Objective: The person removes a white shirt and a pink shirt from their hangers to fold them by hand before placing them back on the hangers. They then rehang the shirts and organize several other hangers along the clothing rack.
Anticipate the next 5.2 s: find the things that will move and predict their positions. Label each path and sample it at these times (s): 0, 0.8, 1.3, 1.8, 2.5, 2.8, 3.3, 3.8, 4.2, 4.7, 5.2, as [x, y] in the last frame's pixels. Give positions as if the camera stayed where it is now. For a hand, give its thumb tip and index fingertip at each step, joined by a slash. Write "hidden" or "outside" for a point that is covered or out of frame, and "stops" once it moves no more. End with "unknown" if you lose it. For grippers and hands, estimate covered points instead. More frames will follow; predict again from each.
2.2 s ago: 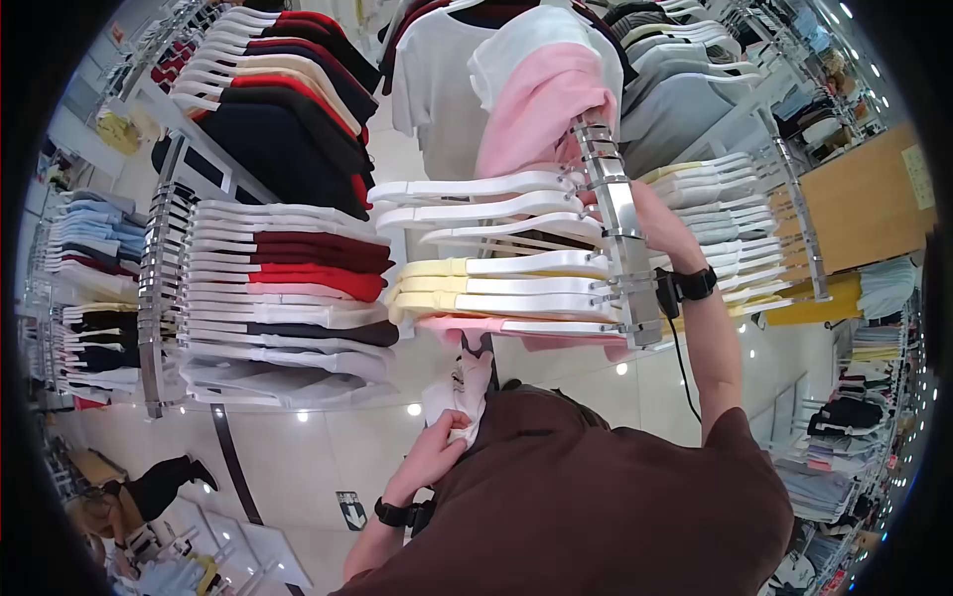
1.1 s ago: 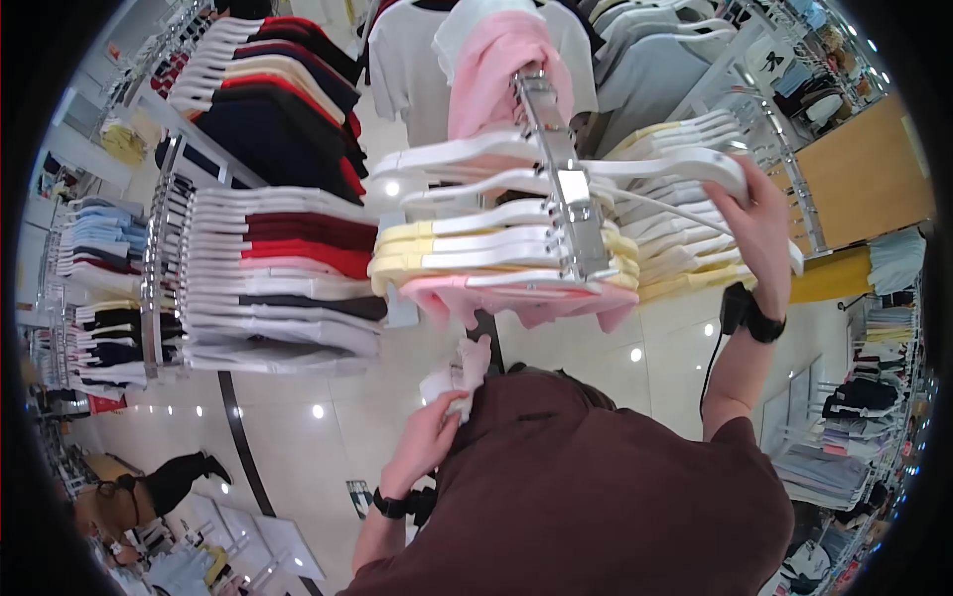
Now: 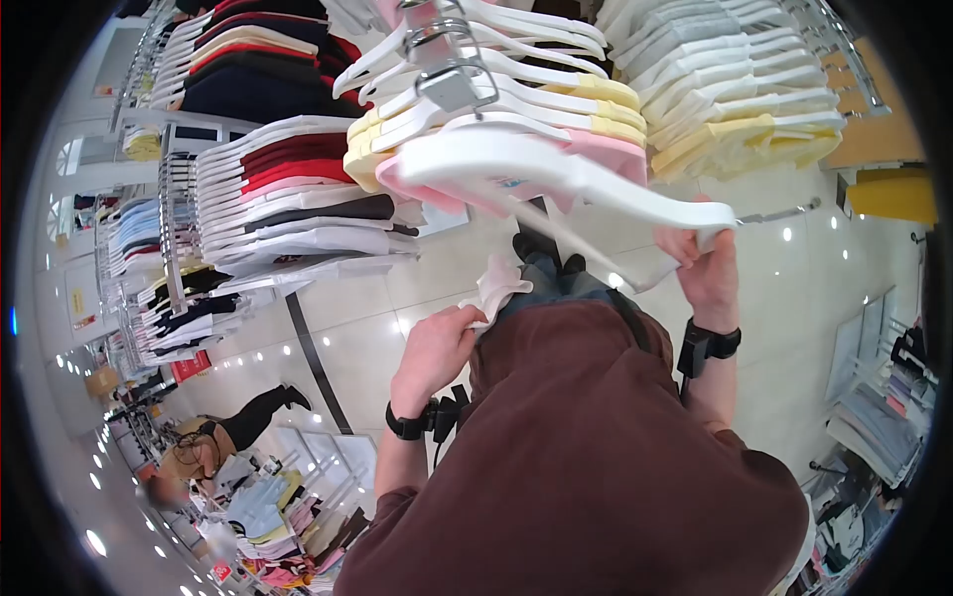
white T-shirt with black print: [499, 286] [573, 317] [553, 295] [557, 276] [594, 247] [540, 267] [548, 263] [550, 263] [556, 261] [567, 257] [566, 267]
white hanger with metal hook: [603, 194] [605, 264] [578, 235] [598, 196] [609, 263] [608, 271] [611, 272] [617, 272] [622, 268] [620, 275] [620, 278]
left hand: [473, 330]/[479, 321] [518, 353]/[534, 344] [468, 343]/[457, 342] [456, 352]/[446, 359] [429, 322]/[437, 313] [430, 330]/[439, 321] [443, 334]/[454, 331] [470, 313]/[479, 304] [466, 315]/[467, 301] [481, 309]/[486, 290] [485, 301]/[489, 295]
right hand: [735, 234]/[687, 231] [697, 274]/[642, 242] [652, 251]/[624, 231] [700, 220]/[657, 193] [655, 268]/[672, 252] [648, 278]/[670, 260] [656, 269]/[677, 254] [626, 287]/[649, 267] [635, 288]/[661, 264] stops

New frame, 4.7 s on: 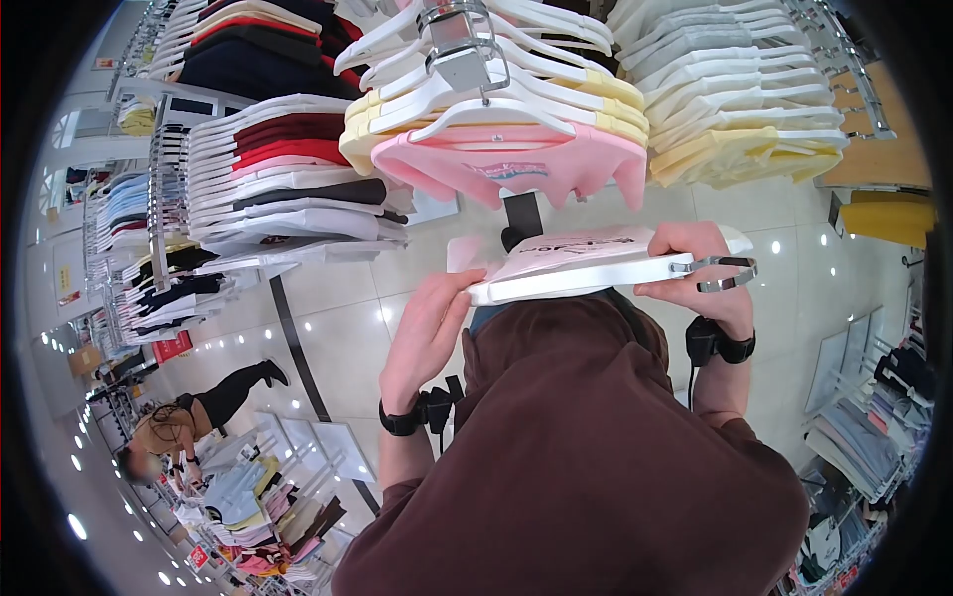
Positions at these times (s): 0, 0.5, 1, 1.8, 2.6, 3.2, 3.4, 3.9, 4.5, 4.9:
white T-shirt with black print: [566, 250] [564, 261] [560, 257] [556, 262] [532, 261] [523, 267] stops
white hanger with metal hook: [618, 273] [618, 276] [615, 271] [602, 272] [544, 287] [537, 291] [534, 288] [557, 284] [545, 283] [546, 277]
left hand: [473, 298]/[480, 280] [478, 291]/[482, 285] [456, 298]/[466, 291] [474, 292]/[475, 293] [393, 279]/[398, 287] [387, 278]/[394, 285] [383, 276]/[388, 283] [386, 276]/[388, 280] [376, 276]/[380, 281] [378, 274]/[381, 279]
right hand: [635, 291]/[660, 266] [631, 293]/[658, 267] [635, 289]/[661, 266] [616, 289]/[637, 268] [660, 273]/[660, 274] [675, 281]/[665, 278] [678, 271]/[669, 269] [655, 272]/[636, 257] [661, 263]/[648, 259] [661, 254]/[649, 251]

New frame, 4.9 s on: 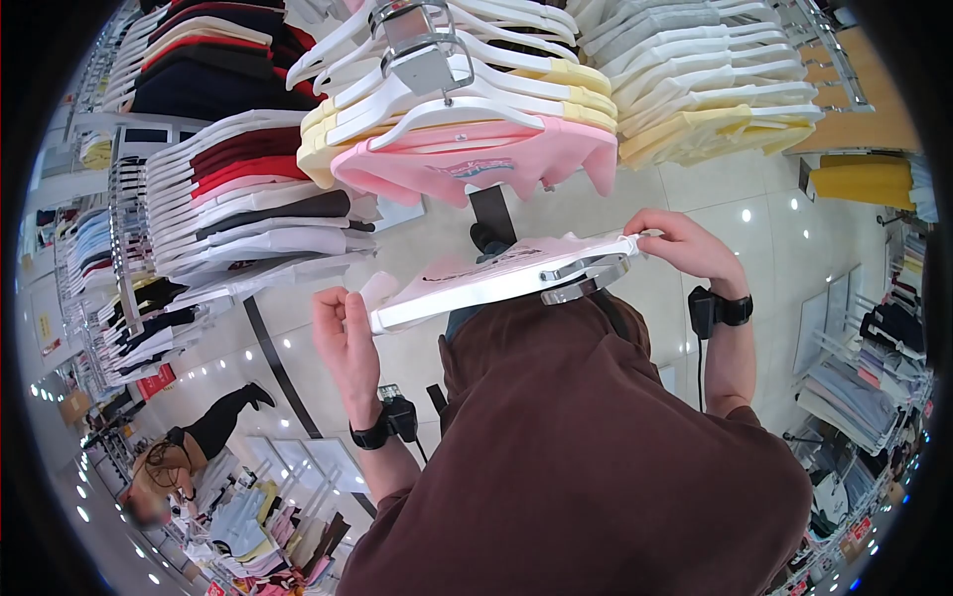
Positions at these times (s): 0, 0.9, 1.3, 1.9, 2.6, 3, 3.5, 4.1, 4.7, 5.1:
white T-shirt with black print: [499, 264] [529, 259] [526, 258] [526, 285] [512, 308] [554, 266] [621, 264] [661, 209] [612, 125] [607, 76]
white hanger with metal hook: [524, 279] [524, 214] [530, 176] [515, 225] [517, 278] [551, 300] [639, 257] [688, 191] [657, 102] [628, 45]
bunch of empty white hangers: [506, 15] [506, 15] [506, 15] [506, 15] [506, 15] [506, 15] [506, 15] [506, 15] [446, 4] [425, 11]
left hand: [350, 294]/[354, 298] [380, 271]/[388, 276] [382, 279]/[381, 260] [426, 289]/[414, 266] [458, 302]/[434, 307] [500, 304]/[488, 288] [408, 203]/[370, 156] [383, 48]/[409, 45] [393, 43]/[433, 13] [436, 26]/outside
right hand: [640, 241]/[627, 240] [652, 229]/[643, 216] [672, 226]/[674, 212] [657, 257]/[669, 236] [597, 285]/[605, 263] [598, 308]/[596, 294] [669, 302]/[667, 296] [699, 247]/[695, 241] [670, 154]/[674, 154] [641, 94]/[640, 100]

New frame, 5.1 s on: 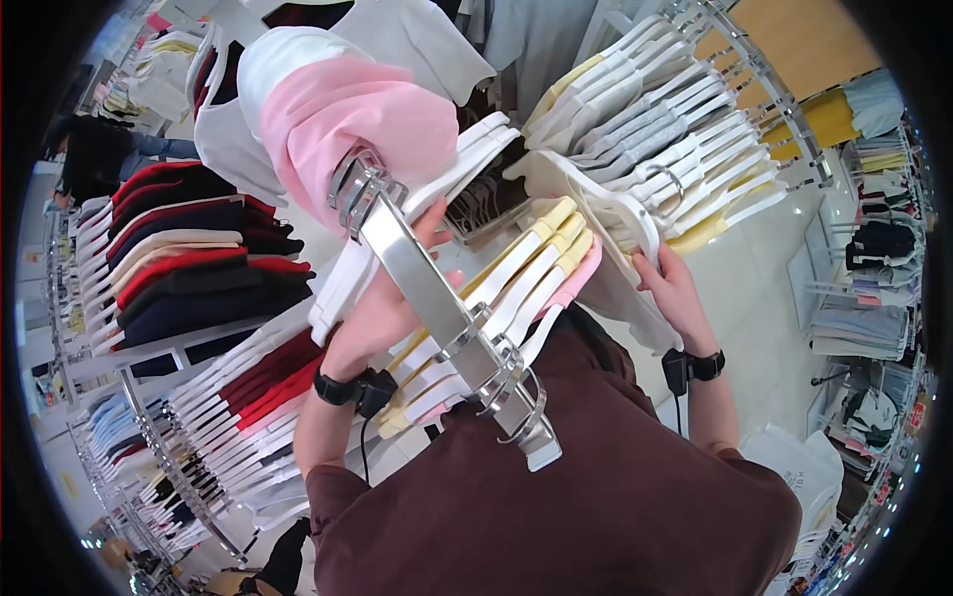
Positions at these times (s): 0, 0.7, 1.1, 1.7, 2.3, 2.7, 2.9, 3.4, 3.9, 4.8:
white T-shirt with black print: [614, 268] [554, 241] [540, 249] [488, 274] [382, 330] [376, 341] [356, 351] stops
white hanger with metal hook: [618, 209] [593, 205] [582, 231] [536, 248] [443, 277] [460, 282] stops
white hanger with metal hook: hidden hidden hidden hidden hidden hidden hidden [403, 253] [390, 258] [606, 179]
bunch of empty white hangers: [410, 209] [405, 221] [405, 221] [405, 221] [405, 221] [405, 221] [405, 221] [411, 222] [395, 232] [392, 235]
left hand: [460, 279]/[440, 201] [494, 311]/[509, 317] [509, 303]/[536, 300] [511, 323]/[534, 322] [459, 398]/[475, 326] [401, 400]/[401, 355] [322, 348]/[312, 321] [352, 320]/[331, 286] [352, 325]/[333, 287] [333, 319]/[311, 294]
right hand: [636, 256]/[632, 250] [608, 230]/[608, 229] [607, 256]/[608, 259] [565, 273]/[560, 259] [506, 281]/[510, 262] [507, 276]/[493, 262] [498, 260]/[482, 243] [498, 225]/[483, 180] [459, 238]/[448, 195] [675, 148]/[665, 130]

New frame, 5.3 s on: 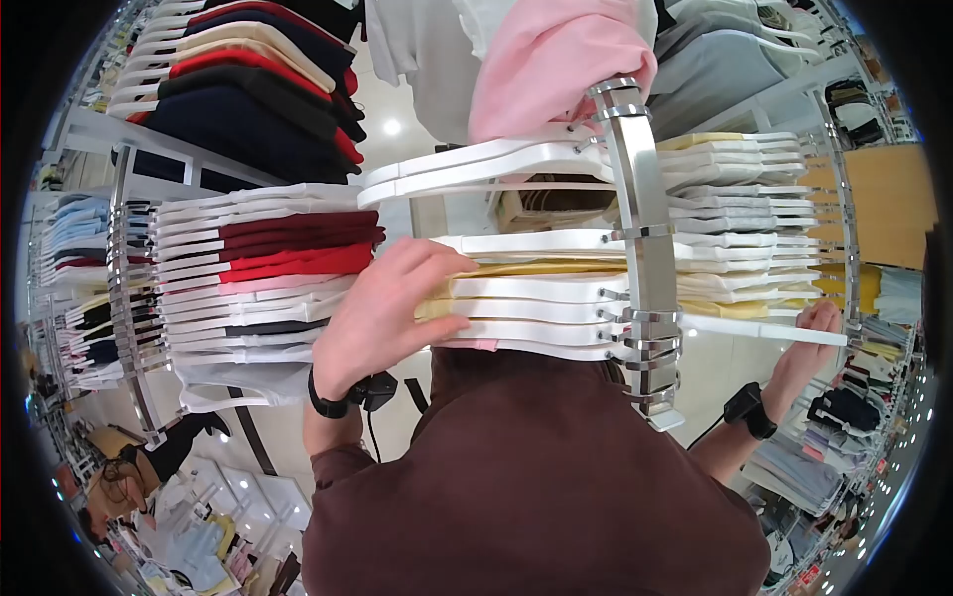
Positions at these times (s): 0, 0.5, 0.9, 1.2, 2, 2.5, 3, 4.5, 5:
white T-shirt with black print: [484, 246] [484, 246] [484, 246] [484, 246] [484, 246] [492, 239] [470, 243] [466, 237] [466, 237]
white hanger with metal hook: [573, 241] [573, 241] [573, 241] [573, 241] [573, 241] [572, 238] [564, 240] [581, 222] [581, 222]
white hanger with metal hook: [767, 331] [702, 386] [584, 387] [585, 371] [574, 353] stops
plain white shirt: [484, 18] [484, 18] [484, 18] [484, 18] [484, 18] [484, 18] [484, 18] outside outside
left hand: [459, 324]/[464, 266] [542, 357]/[578, 267] [550, 339]/[583, 250] [550, 340]/[579, 250] [398, 223]/[382, 179] [432, 240]/[438, 213] [405, 257]/[406, 227] [431, 283]/[429, 255] [420, 280]/[417, 247]
right hand: [829, 303]/[812, 314] [749, 327]/[751, 341] [643, 395]/[642, 372] [629, 383]/[622, 361] [650, 242]/[639, 215] [681, 261]/[672, 236] [656, 253]/[645, 224] outside outside

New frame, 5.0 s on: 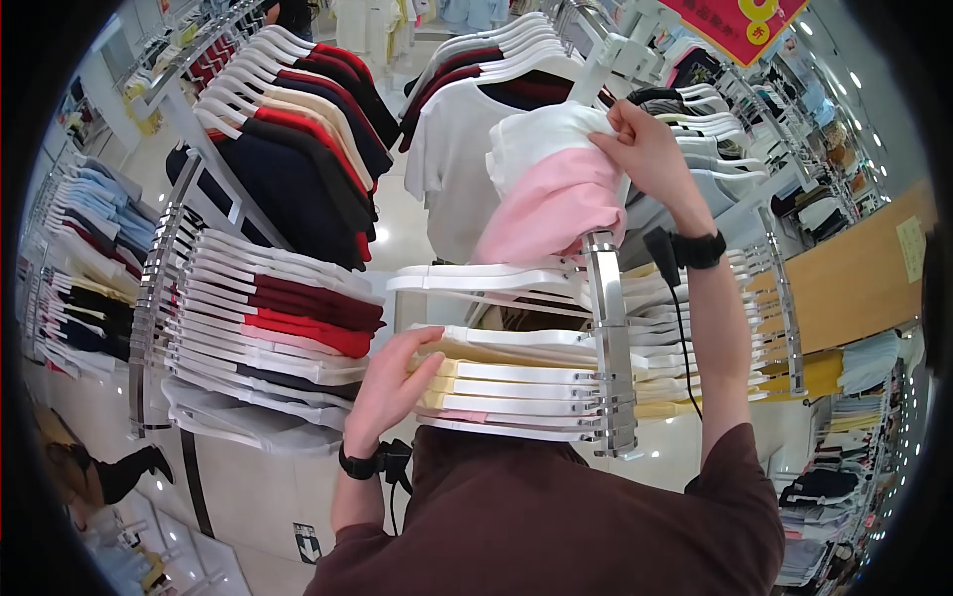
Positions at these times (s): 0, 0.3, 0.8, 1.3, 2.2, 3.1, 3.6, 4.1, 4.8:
plain white shirt: [548, 134] [563, 125] [812, 264] [720, 455] [649, 515] [586, 518] [581, 518] [572, 498] [584, 505]
left hand: [438, 358]/[436, 334] [437, 347]/[438, 316] [493, 397]/[506, 359] [583, 528]/[618, 489] [619, 517]/[619, 492] [583, 506]/[581, 485] [590, 519]/[594, 490] [513, 487]/[521, 471] [532, 478]/[531, 453]
right hand: [595, 138]/[617, 134] [626, 136]/[642, 131] [887, 256]/[880, 231] [751, 379]/[748, 364] [640, 535]/[648, 512] [615, 514]/[601, 503] [602, 512]/[594, 508] [623, 504]/[618, 499] [610, 503]/[603, 499]

